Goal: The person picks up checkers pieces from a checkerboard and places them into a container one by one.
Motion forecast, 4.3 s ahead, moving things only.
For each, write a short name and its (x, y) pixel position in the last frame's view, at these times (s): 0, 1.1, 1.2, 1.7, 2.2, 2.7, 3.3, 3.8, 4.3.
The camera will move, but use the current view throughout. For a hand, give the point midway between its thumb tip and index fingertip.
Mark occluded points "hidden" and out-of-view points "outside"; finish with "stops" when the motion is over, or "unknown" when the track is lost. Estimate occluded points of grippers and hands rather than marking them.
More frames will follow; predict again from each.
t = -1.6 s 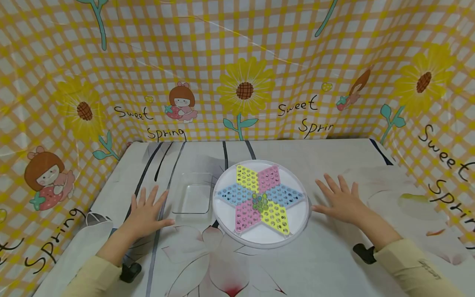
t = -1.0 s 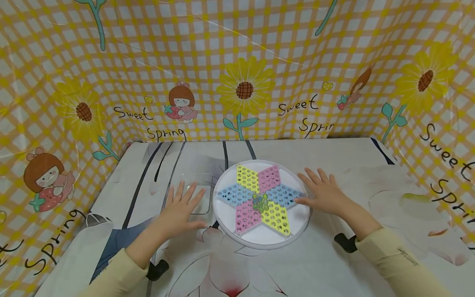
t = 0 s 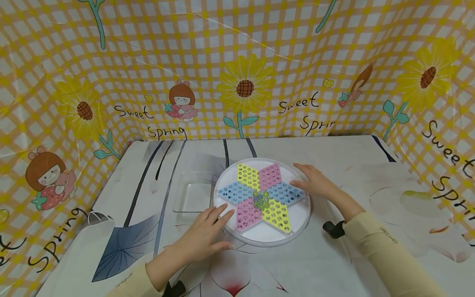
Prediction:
left hand: (246, 225) (250, 212) (252, 209) (262, 195) (259, 193) (264, 194) (268, 192) stops
right hand: (304, 173) (312, 185) (312, 186) (314, 190) stops

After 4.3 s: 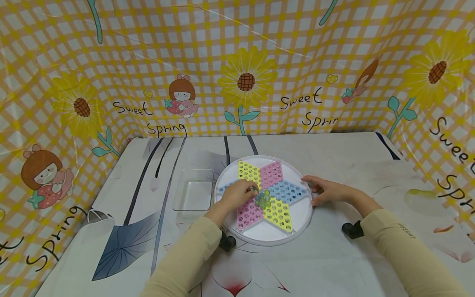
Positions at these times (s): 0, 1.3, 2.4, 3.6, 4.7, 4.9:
yellow-green glass marble: (254, 190) (238, 171) (194, 175) (204, 185) stops
left hand: (270, 191) (252, 169) (206, 173) (197, 178) (240, 175) (249, 178)

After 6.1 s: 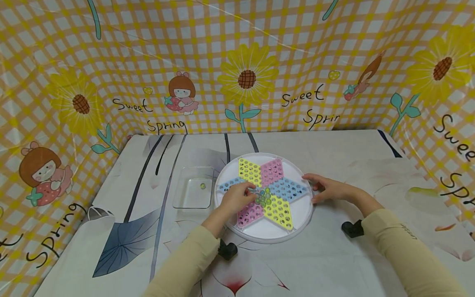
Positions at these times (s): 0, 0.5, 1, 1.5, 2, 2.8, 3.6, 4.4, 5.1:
blue glass marble: (258, 192) (257, 192) (257, 193) (256, 191) (251, 184) (240, 173) (210, 166) (186, 167) (180, 169)
left hand: (269, 191) (271, 193) (270, 194) (270, 192) (266, 185) (254, 173) (226, 167) (204, 169) (200, 172)

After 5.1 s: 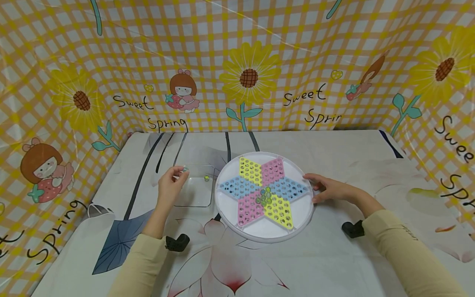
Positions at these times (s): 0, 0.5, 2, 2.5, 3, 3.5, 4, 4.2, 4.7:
blue glass marble: (185, 169) (210, 179) stops
left hand: (201, 171) (201, 170) (246, 175) (265, 190) (272, 200) (272, 201) (271, 201) stops

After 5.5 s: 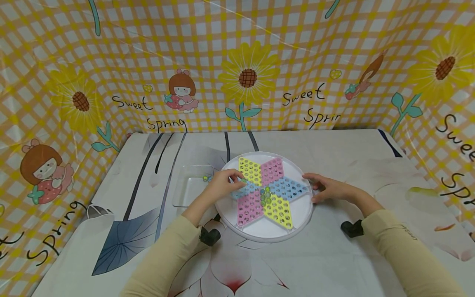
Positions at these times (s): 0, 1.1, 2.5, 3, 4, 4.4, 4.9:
green glass marble: (243, 181) (202, 171) (206, 184) stops
left hand: (257, 181) (217, 170) (207, 174) (215, 172) (259, 178) (268, 184) (274, 190)

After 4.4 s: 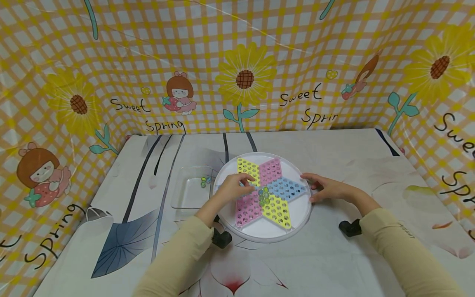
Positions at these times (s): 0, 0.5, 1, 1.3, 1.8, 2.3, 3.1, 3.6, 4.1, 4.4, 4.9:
teal glass marble: (260, 191) (260, 191) (260, 190) (260, 190) (257, 191) (255, 191) (256, 190) (249, 180) (228, 168) (219, 167) (205, 167)
left hand: (267, 184) (272, 190) (273, 191) (273, 192) (271, 194) (270, 194) (270, 192) (264, 181) (243, 169) (234, 167) (220, 166)

